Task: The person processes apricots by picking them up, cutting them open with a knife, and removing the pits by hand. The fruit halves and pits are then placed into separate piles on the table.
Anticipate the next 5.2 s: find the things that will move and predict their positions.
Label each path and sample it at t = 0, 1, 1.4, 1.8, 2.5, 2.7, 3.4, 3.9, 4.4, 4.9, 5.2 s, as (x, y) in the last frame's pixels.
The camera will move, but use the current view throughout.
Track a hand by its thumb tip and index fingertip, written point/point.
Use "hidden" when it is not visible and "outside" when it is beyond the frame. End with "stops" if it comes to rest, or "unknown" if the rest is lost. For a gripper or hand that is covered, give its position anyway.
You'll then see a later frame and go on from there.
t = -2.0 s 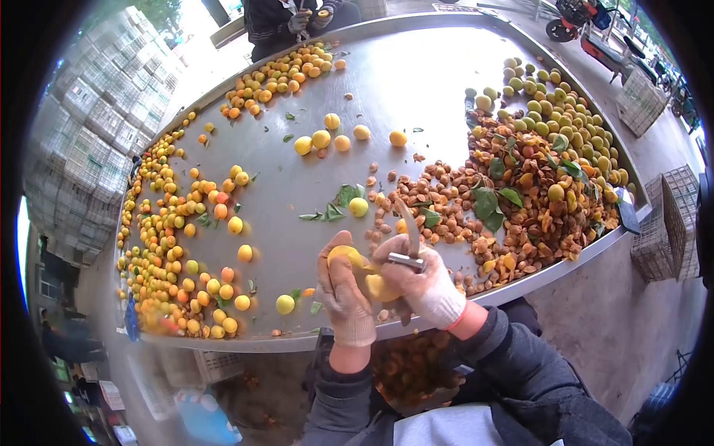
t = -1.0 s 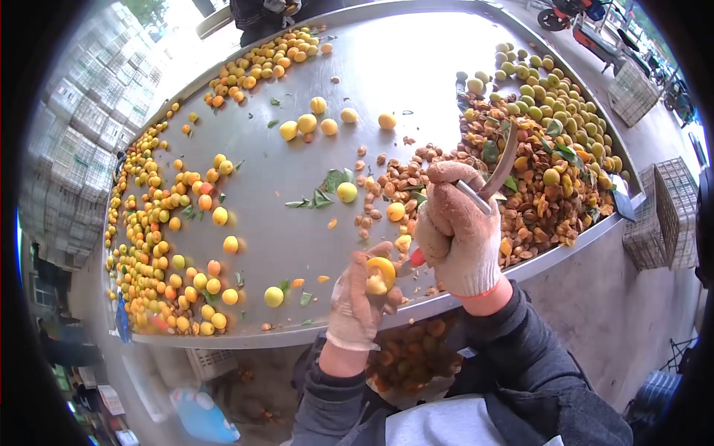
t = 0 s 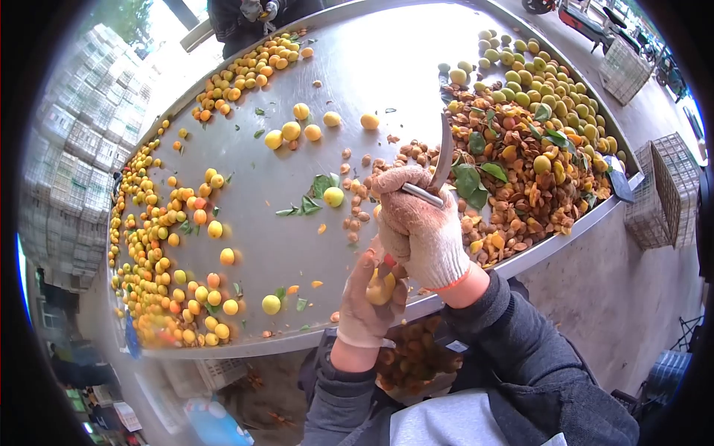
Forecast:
curved knife with red handle: (431, 194) (394, 244) (388, 213) (393, 268) (351, 260) (354, 261) (460, 178) (429, 213) (402, 239) (378, 265) (363, 271)
yellow apricot half with pit: (380, 288) hidden hidden (368, 255) (338, 266) (344, 281) (406, 221) stops
orange apricot: (228, 256) (228, 256) (228, 256) (228, 256) (228, 256) (228, 256) (228, 256) (228, 256) (245, 241) (313, 255) (322, 254)
left hand: (373, 262)/(388, 258) (368, 265)/(374, 255) (371, 253)/(388, 239) (323, 263)/(337, 245) (324, 268)/(306, 229) (268, 261)/(285, 234) (371, 303)/(361, 271) (200, 288)/(200, 288) (249, 242)/(243, 232) (306, 261)/(312, 227) (307, 260)/(319, 230)
right hand: (385, 194)/(382, 185) (348, 257)/(336, 252) (358, 247)/(349, 245) (329, 283)/(319, 265) (333, 280)/(320, 266) (330, 285)/(324, 279) (428, 178)/(419, 170) (394, 227)/(385, 222) (378, 259)/(367, 248) (363, 286)/(352, 284) (355, 294)/(342, 288)

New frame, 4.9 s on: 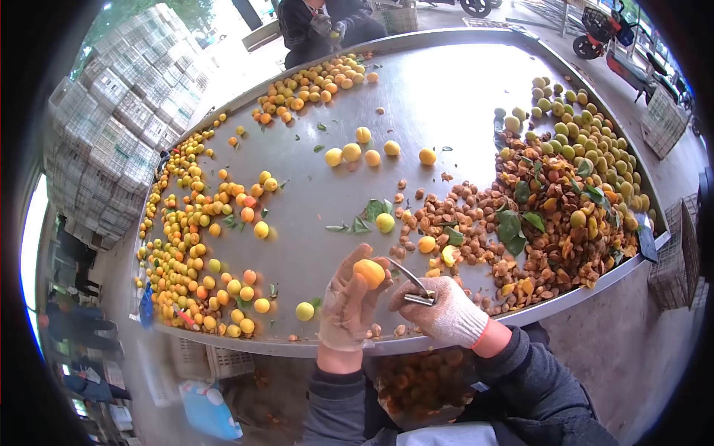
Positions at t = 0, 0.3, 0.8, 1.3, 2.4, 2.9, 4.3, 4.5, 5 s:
curved knife with red handle: (422, 292) (407, 295) (402, 289) (417, 280) (425, 276) (436, 269) (422, 275) (460, 261) (410, 288)
orange apricot: (368, 273) (376, 274) (386, 281) (380, 288) (389, 292) (387, 292) (382, 293) (348, 282) (389, 289)
left hand: (360, 278)/(369, 248) (361, 277)/(374, 252) (390, 284)/(385, 259) (399, 294)/(382, 266) (412, 307)/(394, 283) (407, 296)/(395, 284) (389, 304)/(383, 264) (356, 289)/(358, 254) (389, 281)/(404, 262)
right hand: (404, 309)/(394, 305) (395, 315)/(384, 308) (391, 306)/(388, 306) (399, 316)/(392, 308) (392, 293)/(388, 280) (418, 286)/(415, 275) (421, 308)/(407, 296) (432, 285)/(425, 282) (395, 308)/(390, 276)

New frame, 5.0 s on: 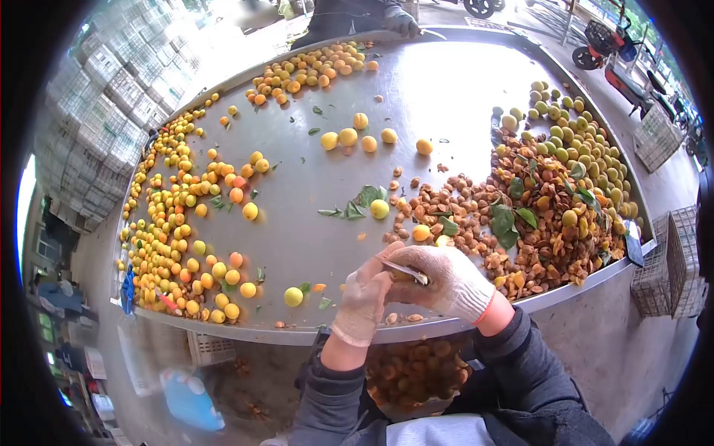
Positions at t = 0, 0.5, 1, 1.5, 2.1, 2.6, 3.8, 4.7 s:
curved knife with red handle: (411, 273) (394, 287) (418, 259) (432, 247) (454, 244) (431, 243) (525, 235) (521, 230)
orange apricot: (390, 273) (394, 268) (397, 263) (401, 264) (380, 285) (396, 273) (427, 279) (417, 274)
left hand: (390, 266)/(402, 247) (387, 278)/(396, 250) (393, 269)/(395, 245) (401, 273)/(407, 246) (379, 265)/(384, 246) (397, 256)/(409, 246) (424, 268)/(430, 265) (416, 262)/(419, 258)
right hand: (394, 294)/(391, 260) (393, 290)/(388, 264) (408, 265)/(403, 249) (415, 260)/(403, 252) (445, 216)/(444, 227) (412, 260)/(399, 262) (491, 218)/(491, 199) (488, 213)/(489, 197)

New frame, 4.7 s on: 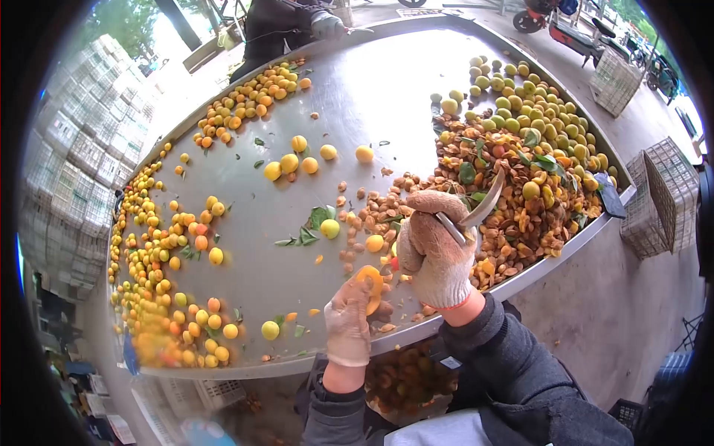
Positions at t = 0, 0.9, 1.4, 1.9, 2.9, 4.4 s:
curved knife with red handle: (459, 226) (441, 239) (430, 252) (411, 220) (420, 233) (430, 222)
left hand: (364, 279)/(371, 271) (369, 282)/(368, 270) (371, 285)/(369, 273) (370, 290)/(370, 277) (345, 280)/(372, 273) (341, 286)/(358, 272)
right hand: (417, 217)/(414, 201) (396, 230)/(392, 215) (376, 255)/(369, 245) (403, 199)/(394, 186) (401, 211)/(391, 192) (392, 219)/(393, 204)

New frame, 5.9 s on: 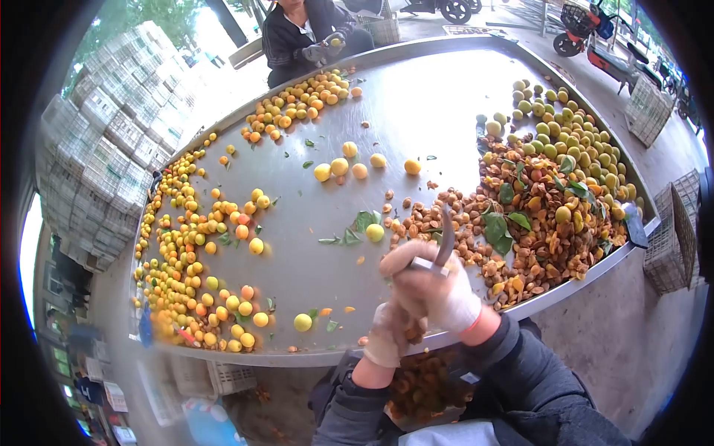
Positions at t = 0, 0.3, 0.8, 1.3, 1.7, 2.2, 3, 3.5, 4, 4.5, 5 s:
curved knife with red handle: (440, 261) (425, 279) (421, 275) (379, 313) (453, 245) (492, 220) (450, 258) (400, 295) (390, 295) (389, 295) (396, 295)
orange apricot: hidden hidden (378, 297) (359, 297) (403, 343) hidden hidden hidden hidden hidden hidden
yellow apricot: (257, 245) (257, 245) (257, 245) (257, 245) (257, 245) (257, 245) (308, 243) (368, 272) (368, 279) (368, 285) (376, 292)
left hand: (399, 295)/(417, 298) (398, 298)/(412, 294) (349, 275)/(389, 276) (331, 280)/(363, 285) (388, 333)/(418, 322) (365, 278)/(368, 265) (310, 253)/(300, 228) (359, 285)/(366, 252) (370, 286)/(367, 263) (381, 296)/(372, 271) (388, 304)/(376, 273)
right hand: (399, 277)/(388, 269) (389, 284)/(378, 273) (402, 280)/(392, 266) (388, 316)/(381, 301) (429, 246)/(429, 234) (464, 217)/(457, 207) (427, 268)/(419, 262) (393, 305)/(383, 296) (387, 303)/(376, 289) (387, 305)/(374, 294) (381, 313)/(381, 304)

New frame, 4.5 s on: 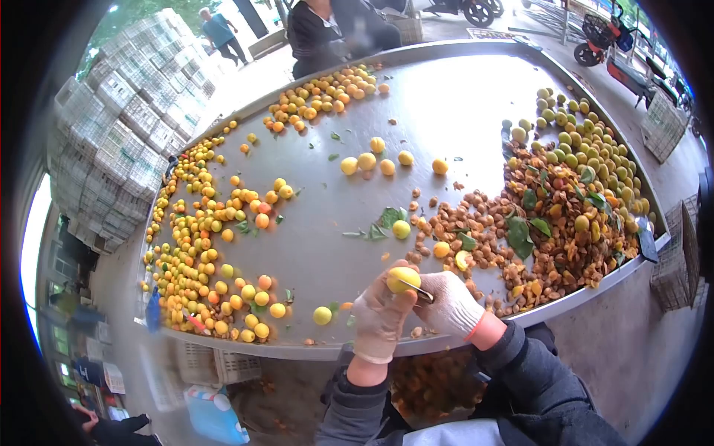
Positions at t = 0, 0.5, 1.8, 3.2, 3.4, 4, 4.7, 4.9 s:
curved knife with red handle: (417, 291) (425, 292) (424, 283) (420, 284) (424, 286) (425, 283) (425, 276) (424, 286)
yellow apricot: (403, 280) (409, 288) (409, 286) (397, 294) (404, 290) stops
left hand: (416, 292)/(405, 266) (422, 300)/(408, 269) (424, 294)/(407, 264) (420, 300)/(400, 267) (415, 295)/(406, 269) (428, 297)/(408, 265) stops

